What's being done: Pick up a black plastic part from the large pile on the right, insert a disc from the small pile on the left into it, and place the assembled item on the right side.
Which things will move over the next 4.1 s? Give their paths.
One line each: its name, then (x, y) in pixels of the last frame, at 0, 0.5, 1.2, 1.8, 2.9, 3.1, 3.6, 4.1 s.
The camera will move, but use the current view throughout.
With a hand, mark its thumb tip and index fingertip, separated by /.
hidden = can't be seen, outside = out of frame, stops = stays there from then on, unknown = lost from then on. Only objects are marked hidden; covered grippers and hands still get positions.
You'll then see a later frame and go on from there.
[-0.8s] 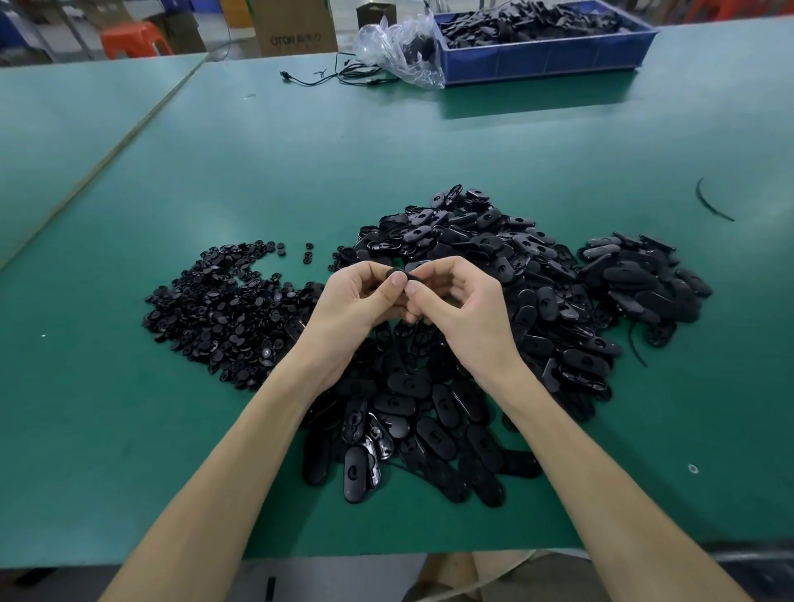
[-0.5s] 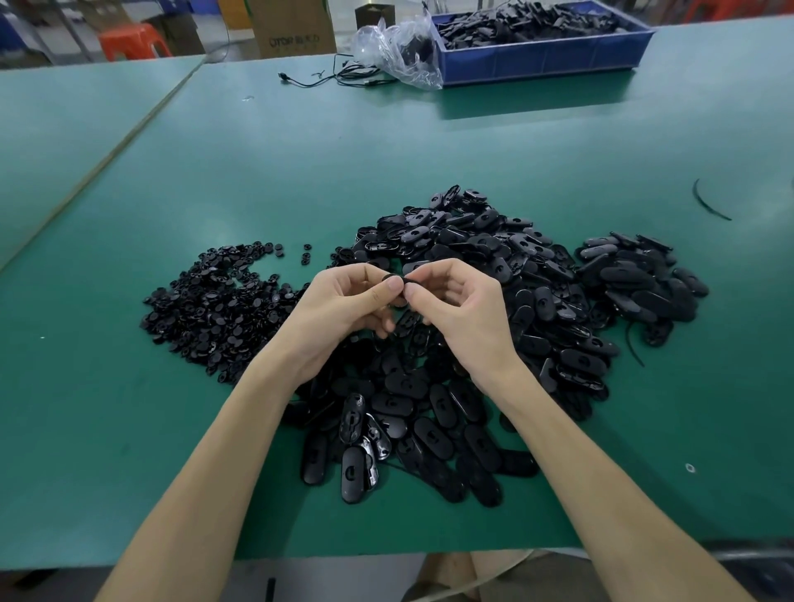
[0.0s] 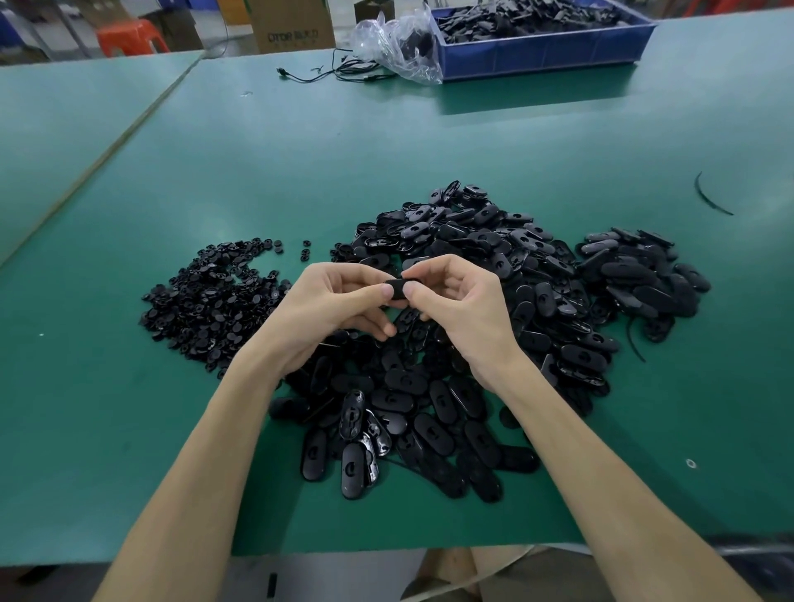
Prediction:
black oval plastic part: (398, 288) (399, 284) (392, 267) (410, 273) (407, 284) (408, 281) (407, 279) (620, 235)
left hand: (388, 292)/(395, 292) (391, 287)/(396, 284) (387, 262)/(386, 262) (401, 280)/(405, 265) (400, 287)/(411, 275) (400, 287)/(408, 268) (401, 284)/(407, 272) (583, 241)/(593, 232)
right hand: (408, 289)/(408, 280) (405, 283)/(413, 276) (410, 274)/(411, 278) (414, 277)/(420, 263) (416, 284)/(416, 278) (418, 277)/(421, 271) (420, 276)/(419, 269) (424, 287)/(420, 283)

